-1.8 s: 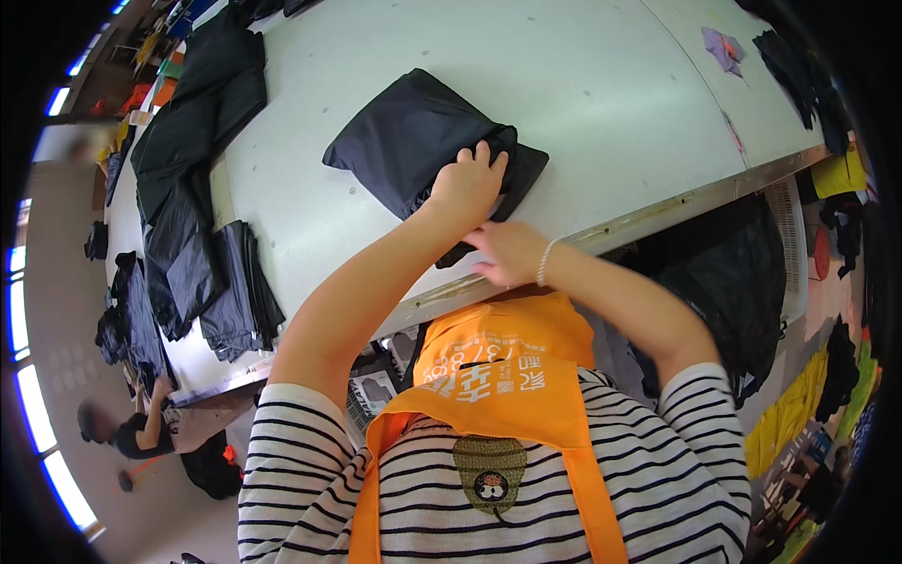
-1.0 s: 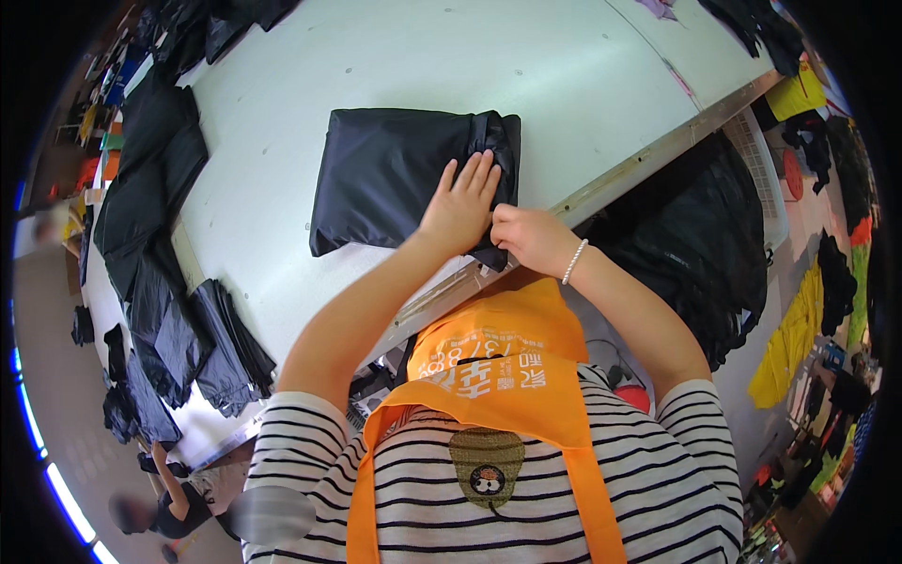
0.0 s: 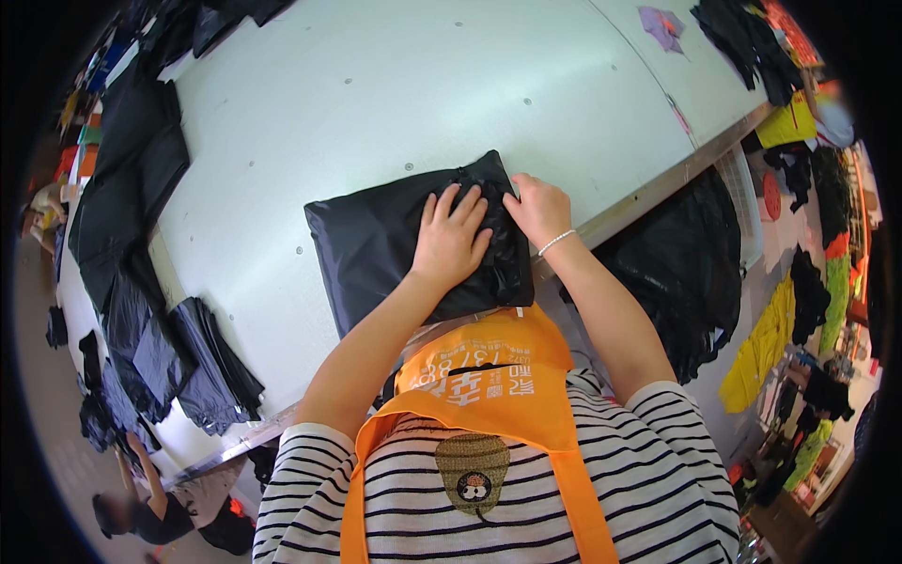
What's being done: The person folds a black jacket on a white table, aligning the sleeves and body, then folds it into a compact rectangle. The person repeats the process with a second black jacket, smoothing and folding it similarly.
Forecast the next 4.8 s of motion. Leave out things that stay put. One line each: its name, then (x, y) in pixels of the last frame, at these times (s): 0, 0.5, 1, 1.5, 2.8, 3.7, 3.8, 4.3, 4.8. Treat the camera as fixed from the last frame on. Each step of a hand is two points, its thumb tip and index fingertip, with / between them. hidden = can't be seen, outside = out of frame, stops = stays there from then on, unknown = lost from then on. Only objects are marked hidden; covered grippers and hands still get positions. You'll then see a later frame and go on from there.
black packaged jacket with HIMALAYA label: (420, 243) (416, 235) (418, 245) (429, 249) (442, 258) (433, 247) (432, 246) (425, 245) (422, 239)
left hand: (486, 231)/(484, 202) (477, 191)/(459, 163) (440, 217)/(426, 174) (477, 188)/(429, 170) (460, 181)/(447, 167) (473, 175)/(439, 171) (472, 174)/(438, 170) (469, 171)/(426, 154) (480, 198)/(429, 169)
right hand: (508, 190)/(516, 187) (518, 190)/(517, 180) (449, 233)/(452, 234) (502, 195)/(500, 180) (460, 159)/(458, 156) (490, 207)/(483, 202) (502, 227)/(493, 221) (519, 266)/(516, 262) (514, 263)/(524, 224)

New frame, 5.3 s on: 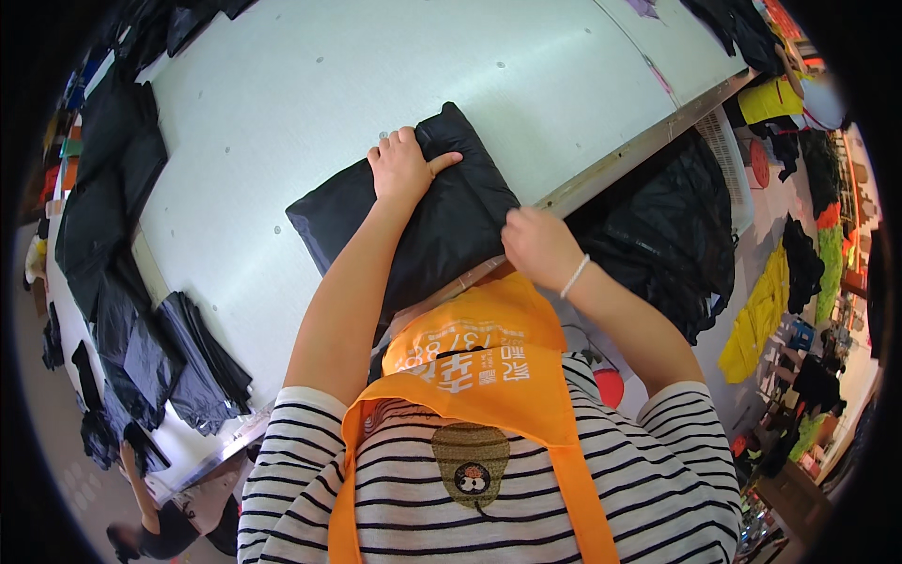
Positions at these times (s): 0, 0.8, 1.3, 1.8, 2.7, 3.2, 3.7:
black packaged jacket with HIMALAYA label: (404, 211) (439, 223) (433, 331) (392, 449) stops
black hooded jacket: (658, 240) (658, 240) (658, 240) (658, 240) (658, 240) (674, 234) (745, 250)
left hand: (458, 156)/(407, 136) (364, 268)/(318, 277) (424, 433)/(409, 455) (447, 479)/(451, 477) (400, 327)/(374, 317) (476, 277)/(454, 239) (672, 262)/(677, 224)
right hand: (512, 245)/(515, 247) (484, 179)/(491, 155) (419, 351)/(384, 319) (405, 456)/(394, 442) (631, 324)/(625, 327) (713, 286)/(709, 287) (756, 262)/(752, 260)

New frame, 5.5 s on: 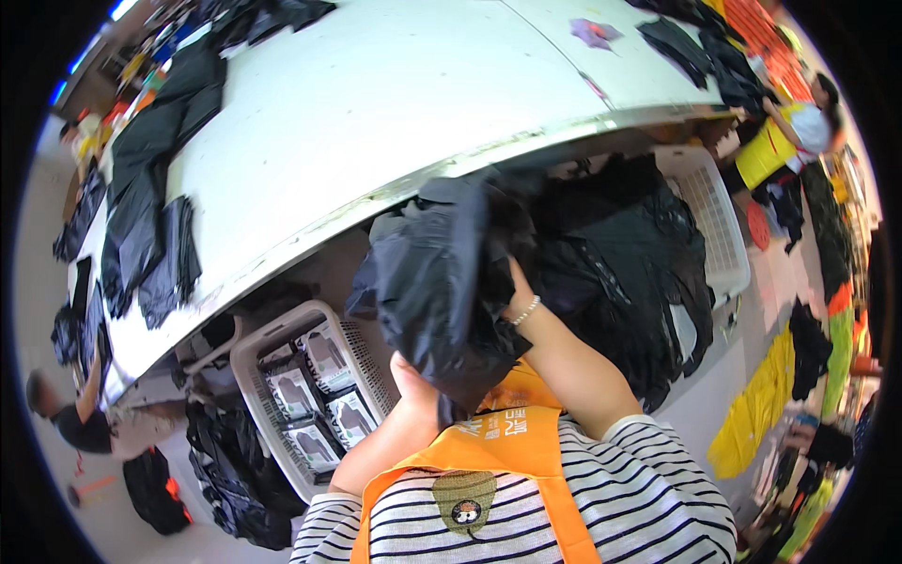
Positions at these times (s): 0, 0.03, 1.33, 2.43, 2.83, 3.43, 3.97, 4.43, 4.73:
black hooded jacket: (444, 289) (444, 290) (424, 302) (418, 394) (382, 121) (395, 128) (387, 108) stops
left hand: (403, 337)/(435, 305) (405, 343)/(437, 312) (461, 352)/(457, 293) (193, 439)/(171, 409) (59, 150)/(55, 154) (280, 95)/(258, 109) (352, 110)/(340, 89) (388, 54)/(381, 57) (376, 60)/(377, 59)
right hand: (496, 236)/(460, 239) (498, 233)/(463, 233) (498, 232)/(507, 214) (763, 254)/(752, 260) unknown

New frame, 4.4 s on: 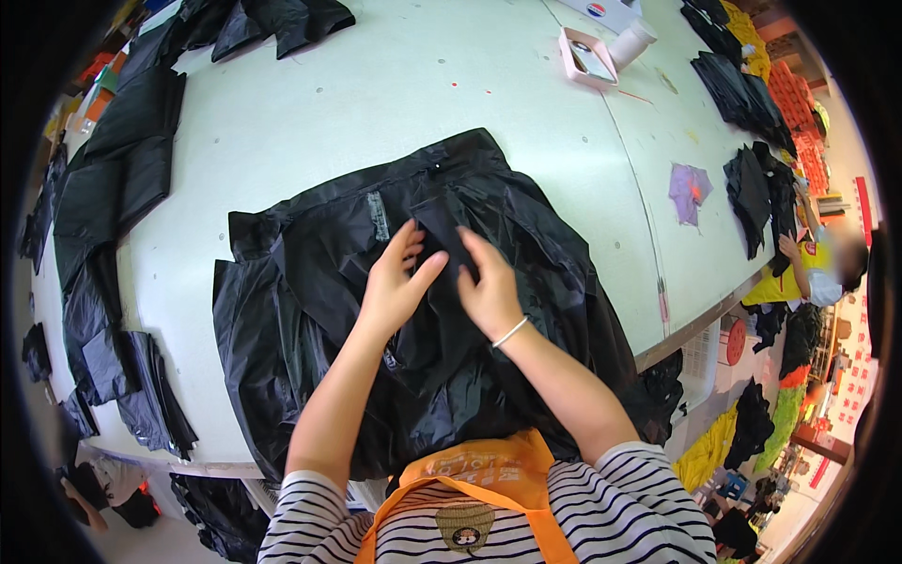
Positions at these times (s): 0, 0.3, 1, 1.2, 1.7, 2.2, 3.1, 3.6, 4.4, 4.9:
black hooded jacket: (420, 313) (411, 305) (417, 308) (417, 308) (407, 301) (416, 288) (390, 304) (367, 331) (366, 319) (362, 316)
small pink thread snips: (662, 300) (662, 300) (673, 296) (638, 226) (488, 170) (468, 186) (477, 175) (423, 250) (370, 219) (575, 175)
left hand: (437, 255)/(420, 229) (410, 230)/(410, 219) (360, 252)/(365, 240) (331, 218)/(324, 206) (453, 195)/(444, 188) (444, 177)/(434, 176) (426, 242)/(424, 245) (318, 314)/(318, 305) (343, 262)/(333, 258) (281, 259)/(280, 251)
right hand: (464, 264)/(465, 229) (603, 244)/(611, 227) (672, 293)/(677, 294) (624, 222)/(632, 210) (479, 180)/(477, 172) (470, 197)/(475, 187) (470, 184)/(473, 168) (424, 257)/(425, 238) (357, 234)/(358, 216) (569, 182)/(578, 161)

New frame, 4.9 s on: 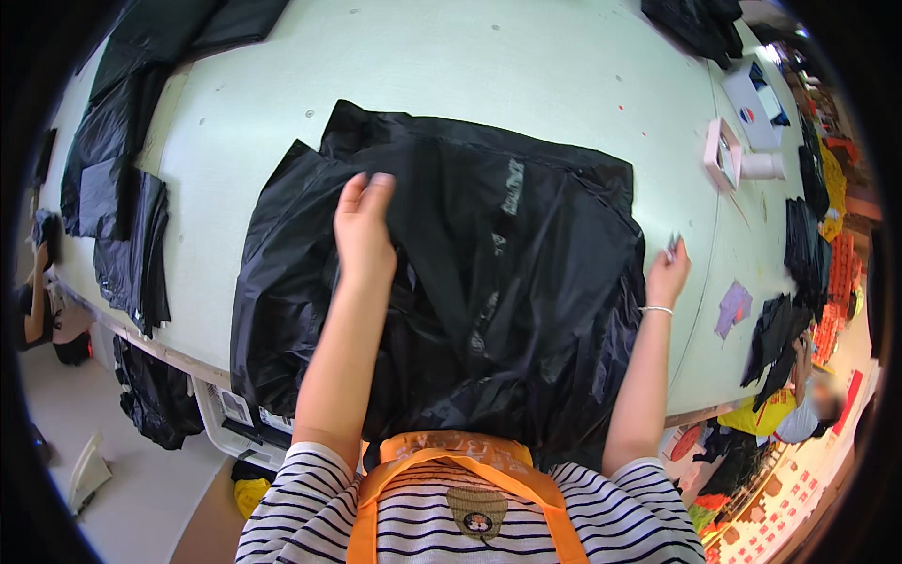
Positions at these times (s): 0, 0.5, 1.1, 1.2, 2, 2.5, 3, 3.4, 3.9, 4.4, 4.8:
black hooded jacket: (444, 282) (466, 295) (451, 325) (447, 318) (459, 306) (456, 301) (460, 301) (463, 297) (470, 292) (467, 275) (465, 273)
small pink thread snips: (671, 248) (661, 337) (661, 337) (661, 337) (661, 337) (661, 337) (661, 337) (661, 337) (658, 334) (611, 207) (546, 170)
left hand: (383, 177)/(382, 167) (461, 379)/(464, 370) (409, 310)/(398, 262) (409, 284)/(368, 227) (493, 343)/(489, 342) (466, 326)/(468, 309) (467, 318)/(468, 315) (460, 377)/(468, 367) (532, 173)/(527, 153) (511, 163)/(508, 160) (513, 157)/(513, 152)
right hand: (662, 251)/(678, 238) (550, 328)/(546, 320) (609, 277)/(602, 261) (600, 325)/(598, 298) (599, 254)/(603, 264) (608, 246)/(613, 258) (610, 239)/(614, 252) (615, 247)/(623, 244) (655, 343)/(662, 341) (605, 216)/(608, 210) (537, 177)/(547, 179)

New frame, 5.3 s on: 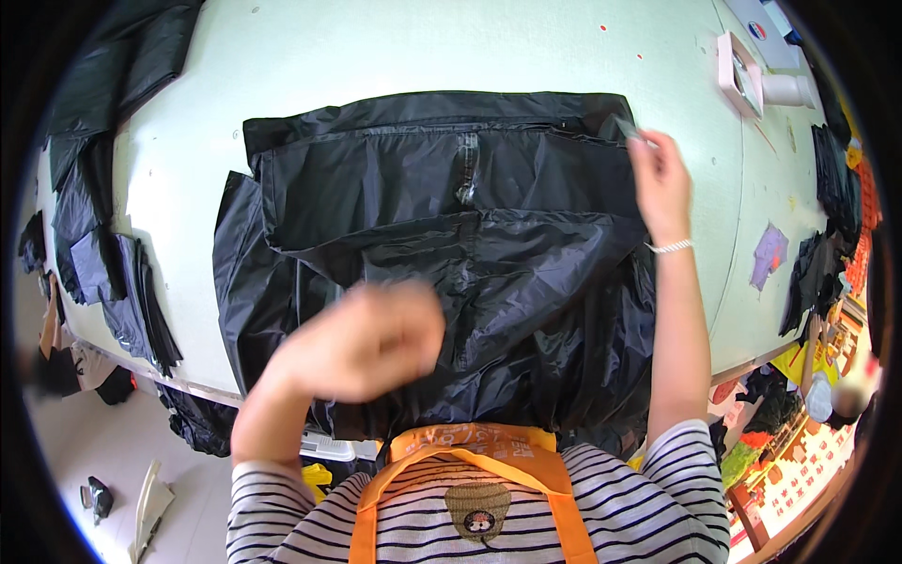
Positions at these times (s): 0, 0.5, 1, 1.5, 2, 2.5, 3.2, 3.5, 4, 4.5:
black hooded jacket: (440, 268) (437, 292) (449, 295) (435, 280) (440, 285) (440, 285) (437, 283) (439, 281) (442, 282) (446, 278)
small pink thread snips: (634, 134) (702, 260) (712, 274) stops
left hand: (434, 356)/(423, 354) (310, 268)/(304, 256) (325, 213)/(293, 193) (432, 251)/(455, 213) (462, 279)/(447, 214) (439, 249)/(435, 240) (453, 230)/(449, 204) (440, 214)/(442, 195) (434, 181)/(436, 163) (408, 128)/(406, 109)
right hand: (633, 142)/(638, 137) (698, 246)/(703, 238) (512, 236)/(521, 188) (487, 285)/(491, 248) (475, 238)/(495, 243) (458, 272)/(472, 253) (464, 206)/(472, 196) (457, 227)/(463, 212) (463, 192)/(465, 161) (462, 173)/(466, 160)

